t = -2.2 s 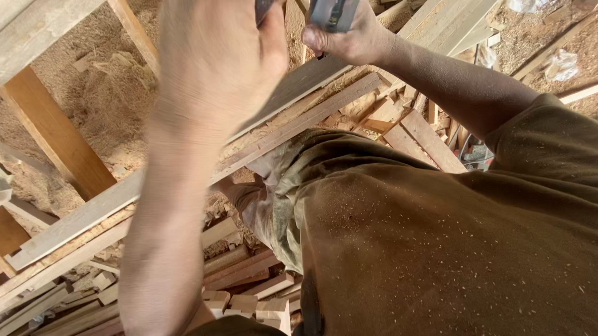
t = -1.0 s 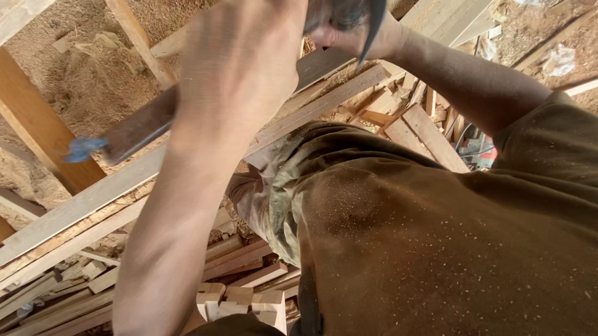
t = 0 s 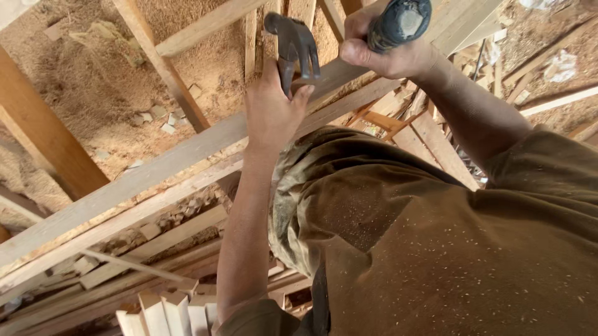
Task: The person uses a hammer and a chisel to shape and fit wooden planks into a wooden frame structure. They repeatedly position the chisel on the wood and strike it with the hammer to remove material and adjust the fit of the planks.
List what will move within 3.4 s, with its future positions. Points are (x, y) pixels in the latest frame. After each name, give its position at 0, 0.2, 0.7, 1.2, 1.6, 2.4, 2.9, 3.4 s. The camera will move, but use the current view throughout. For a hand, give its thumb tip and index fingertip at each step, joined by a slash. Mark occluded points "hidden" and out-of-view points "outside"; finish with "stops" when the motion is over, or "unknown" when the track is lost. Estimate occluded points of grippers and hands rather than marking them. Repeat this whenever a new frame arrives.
claw hammer with wooden handle: (292, 61) (295, 61) (303, 62) (281, 117) (281, 116) (281, 117) (283, 110) (254, 82)
chisel with dark blue taped handle: (385, 33) (385, 36) (391, 27) (378, 19) (379, 20) (378, 29) outside (366, 33)
left hand: (311, 83)/(288, 75) (318, 84)/(291, 75) (320, 81)/(296, 76) (318, 94)/(291, 105) (320, 93)/(291, 108) (316, 96)/(285, 109) (313, 87)/(291, 99) (252, 86)/(252, 105)
right hand: (338, 49)/(361, 54) (341, 49)/(367, 53) (355, 38)/(366, 36) (343, 30)/(361, 38) (342, 36)/(364, 46) (341, 40)/(364, 47) outside/(388, 2) outside/(366, 28)

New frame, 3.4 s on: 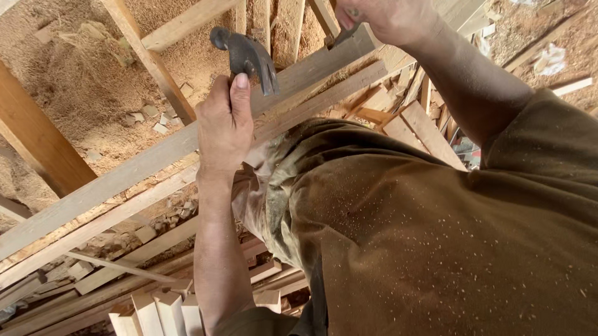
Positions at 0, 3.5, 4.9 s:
claw hammer with wooden handle: (243, 75) (370, 9) (434, 13)
left hand: (241, 79)/(242, 98) outside/(274, 17) (347, 5)/outside
right hand: outside/(353, 19) (350, 4)/(352, 19) (330, 27)/(327, 4)

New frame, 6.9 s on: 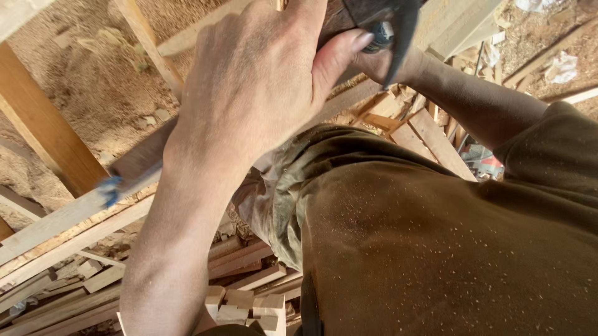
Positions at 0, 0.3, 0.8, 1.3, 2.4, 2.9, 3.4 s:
claw hammer with wooden handle: hidden (285, 82) (315, 43) (318, 31) (275, 102) (286, 117) (262, 87)
chisel with dark blue taped handle: (376, 39) (377, 38) (379, 36) (382, 34) (359, 24) (419, 34) (325, 11)
right hand: (341, 51)/(338, 41) (343, 52)/(341, 42) (346, 54)/(345, 46) (336, 32)/(334, 12) (340, 13)/(353, 26) (394, 21)/(403, 12) outside

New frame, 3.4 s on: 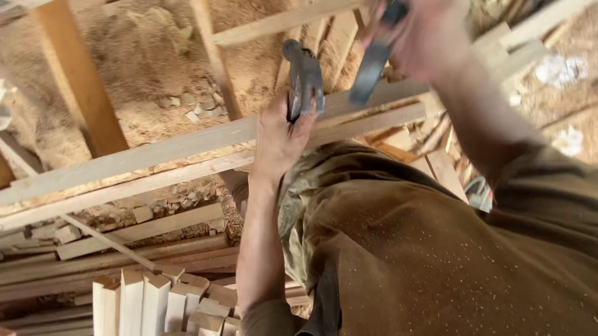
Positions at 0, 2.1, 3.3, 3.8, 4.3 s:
claw hammer with wooden handle: (299, 93) (255, 265) (254, 277) (251, 273) (208, 279)
chisel with dark blue taped handle: (383, 37) (226, 236) (228, 249) (226, 245) (183, 250)
long notched wooden plank: (206, 142) outside (373, 20) (355, 53) (264, 127)
left hand: (322, 105)/(309, 107) (245, 238)/(246, 241) (246, 252)/(244, 253) (242, 248)/(245, 251) (203, 254)/(202, 256)
right hand: (391, 1)/outside outside (360, 58)/outside (346, 99)/(319, 42) (205, 179)/(177, 126)

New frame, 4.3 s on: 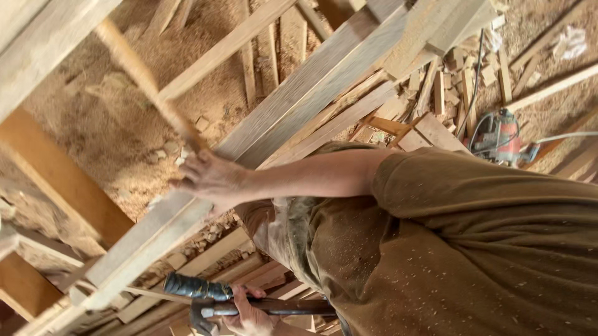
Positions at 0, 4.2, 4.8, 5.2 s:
claw hammer with wooden handle: (248, 310) (181, 44) (208, 231) (243, 197)
chisel with dark blue taped handle: (215, 291) hidden (299, 98) (308, 91)
long notched wooden plank: (248, 149) (235, 156) stops
left hand: (235, 288)/(235, 290) (226, 32)/(219, 38) (215, 225)/(216, 210) (254, 176)/(258, 179)

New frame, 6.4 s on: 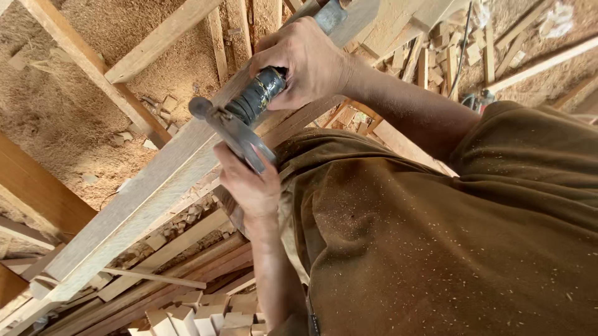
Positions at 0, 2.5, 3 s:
claw hammer with wooden handle: (238, 154) outside (283, 42)
chisel with dark blue taped handle: (283, 67) outside outside
left hand: (249, 152)/(239, 144) outside (302, 53)/(265, 39)
right hand: (260, 98)/(255, 81) outside outside

